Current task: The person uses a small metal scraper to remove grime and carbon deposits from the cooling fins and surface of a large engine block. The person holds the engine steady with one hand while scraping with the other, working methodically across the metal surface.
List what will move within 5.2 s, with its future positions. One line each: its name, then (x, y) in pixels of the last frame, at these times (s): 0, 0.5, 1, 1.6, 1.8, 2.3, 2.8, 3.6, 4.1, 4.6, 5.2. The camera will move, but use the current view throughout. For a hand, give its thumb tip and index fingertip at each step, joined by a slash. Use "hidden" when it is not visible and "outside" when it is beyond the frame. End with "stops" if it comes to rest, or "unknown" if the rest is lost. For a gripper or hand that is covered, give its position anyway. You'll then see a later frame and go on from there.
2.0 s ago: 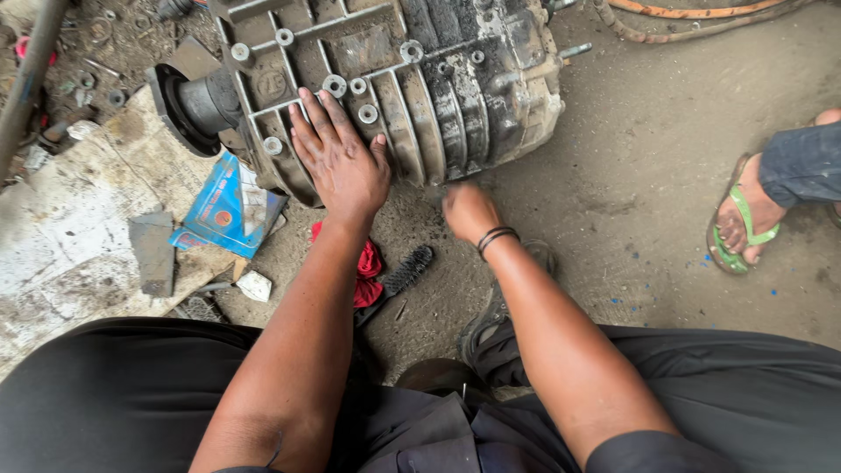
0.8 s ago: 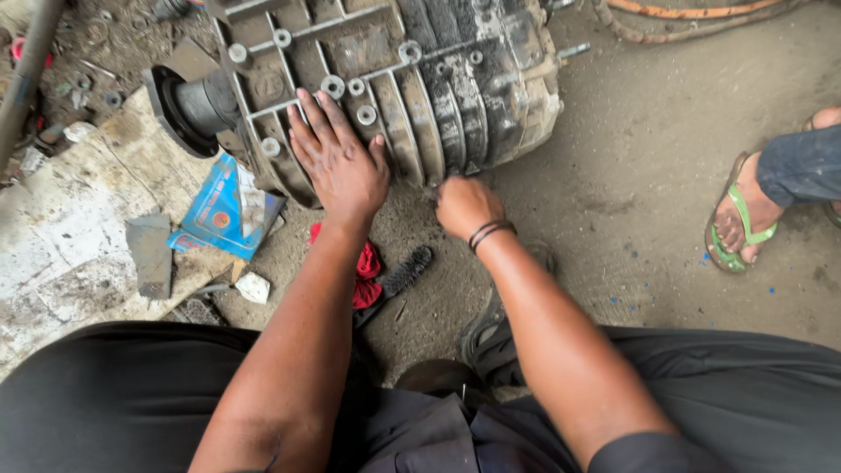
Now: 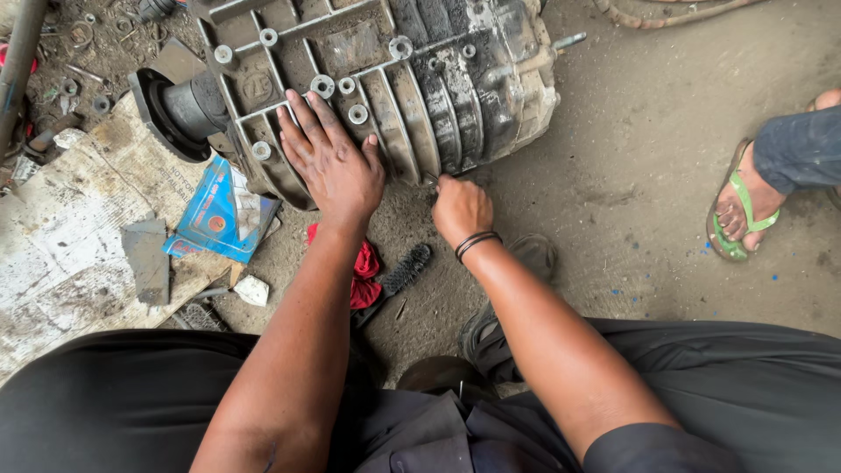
left hand: (374, 139)/(307, 93) (373, 138)/(307, 93) (371, 139)/(306, 94) (369, 138)/(303, 94) (369, 138)/(303, 94) (369, 139)/(304, 95) (368, 142)/(303, 98) (371, 141)/(304, 98) (370, 140)/(302, 98) (369, 141)/(302, 100) (409, 190)/(399, 190)
right hand: (445, 187)/(443, 192) (444, 198)/(436, 192) (446, 190)/(447, 202) (437, 191)/(432, 195) (437, 199)/(432, 201) (446, 186)/(445, 197) (441, 194)/(450, 207) (435, 208)/(428, 204) (438, 189)/(440, 205) (430, 197)/(437, 211) (434, 193)/(432, 204)

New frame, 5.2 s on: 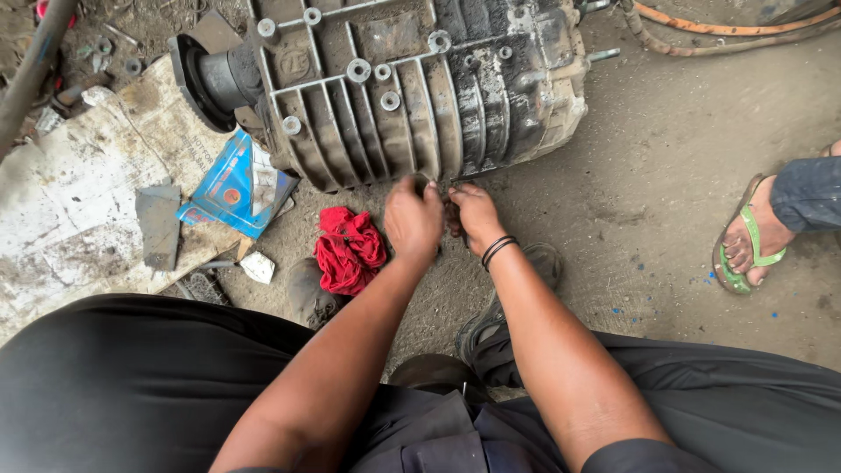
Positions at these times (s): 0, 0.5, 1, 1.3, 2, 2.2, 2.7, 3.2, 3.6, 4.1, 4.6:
left hand: (429, 185)/(419, 184) (442, 183)/(440, 194) (445, 184)/(444, 191) (443, 183)/(444, 194) (444, 182)/(441, 195) (445, 182)/(448, 193) (444, 181)/(445, 202) (446, 180)/(448, 208) (449, 182)/(448, 213) (452, 189)/(454, 219) (446, 185)/(449, 204)

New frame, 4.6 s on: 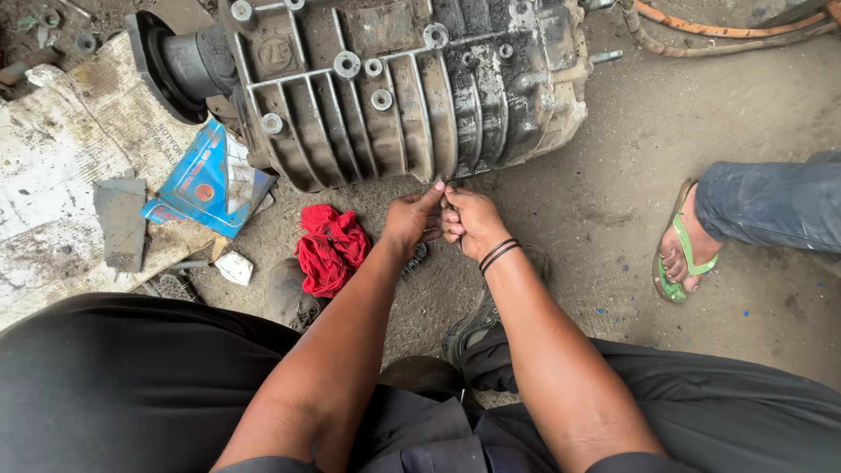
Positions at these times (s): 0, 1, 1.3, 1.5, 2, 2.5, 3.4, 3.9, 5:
small metal scraper: (444, 194) (440, 193) (446, 181) (443, 194) (446, 174) (443, 169) (447, 174) (449, 160) (439, 217)
left hand: (439, 185)/(440, 205) (439, 185)/(440, 199) (440, 186)/(443, 199) (441, 182)/(442, 201) (439, 170)/(448, 190) (443, 174)/(451, 183) (445, 171)/(444, 182) (448, 171)/(448, 175) (435, 178)/(440, 187)
right hand: (449, 188)/(449, 204) (446, 189)/(448, 204) (447, 189)/(446, 200) (448, 190)/(446, 203) (450, 183)/(446, 194) (450, 184)/(444, 193) (449, 178)/(441, 184) (456, 176)/(455, 183) (440, 191)/(432, 201)

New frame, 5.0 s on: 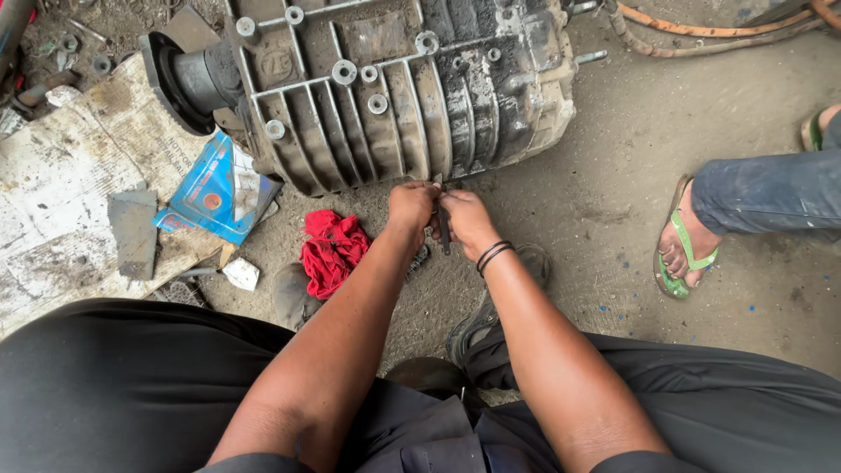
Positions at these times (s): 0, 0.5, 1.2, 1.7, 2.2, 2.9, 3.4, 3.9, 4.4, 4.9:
small metal scraper: (443, 221) (451, 195) (456, 202) (445, 168) (445, 197) (448, 183) (439, 187) (441, 179) (438, 195) (446, 181)
left hand: (438, 183)/(442, 191) (447, 180)/(441, 179) (454, 189)/(447, 200) (449, 176)/(444, 187) (443, 183)/(437, 188) (442, 174)/(440, 177) (443, 183)/(440, 190) (437, 175)/(435, 181) (437, 183)/(432, 186) (439, 171)/(438, 174)
right hand: (443, 195)/(435, 205) (452, 188)/(445, 200) (451, 191)/(446, 201) (450, 182)/(443, 193) (440, 190)/(431, 196) (448, 179)/(438, 191) (439, 194)/(434, 206) (441, 178)/(434, 190) (438, 197)/(429, 206) (444, 179)/(433, 188)

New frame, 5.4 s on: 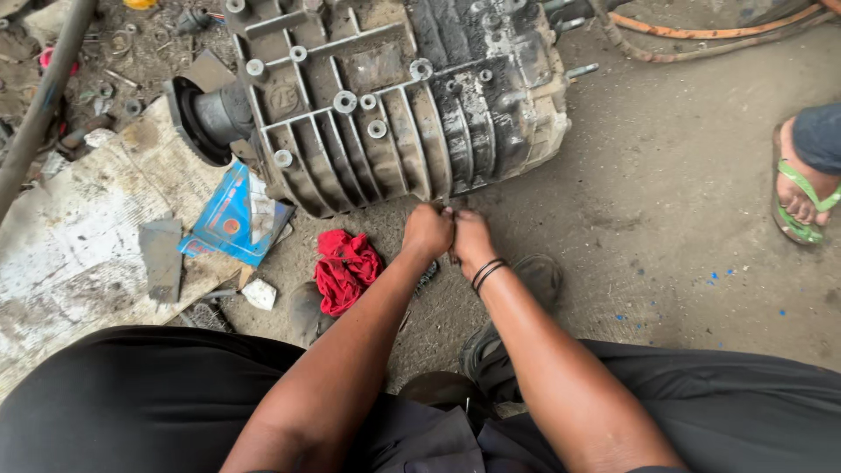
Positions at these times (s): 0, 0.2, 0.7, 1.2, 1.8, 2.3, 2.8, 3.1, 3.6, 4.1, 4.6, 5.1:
small metal scraper: (451, 214) (445, 198) (442, 203) (440, 198) (439, 195) (441, 191) (440, 205) (440, 210) (441, 203) (437, 210) (439, 203) (434, 198)
left hand: (450, 206)/(445, 211) (445, 203)/(444, 205) (446, 203)/(448, 208) (440, 206)/(442, 211) (439, 204)/(431, 206) (441, 196)/(440, 205) (437, 197)/(428, 209) (439, 197)/(425, 211) (440, 200)/(418, 213) (436, 196)/(414, 210) (438, 193)/(416, 210) (410, 175)/(391, 157)

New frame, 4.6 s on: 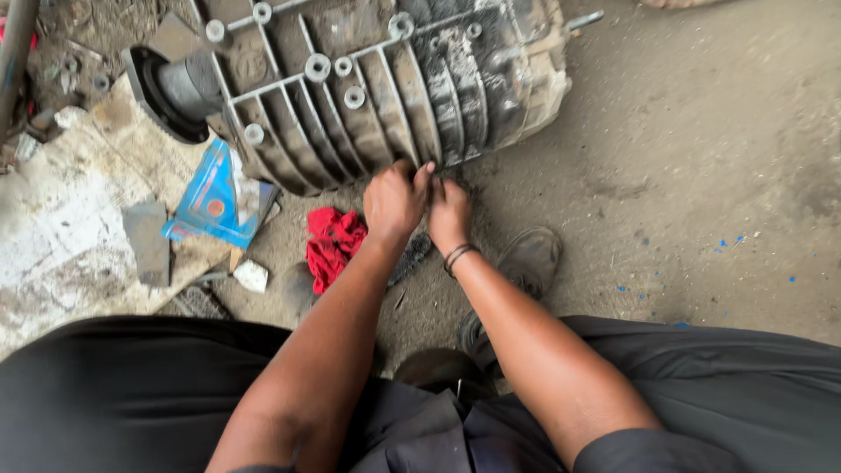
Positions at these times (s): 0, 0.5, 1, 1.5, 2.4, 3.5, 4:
left hand: (430, 165)/(409, 183) (397, 147)/(374, 129) (412, 167)/(328, 86) (414, 170)/(327, 87) (411, 165)/(334, 83) stops

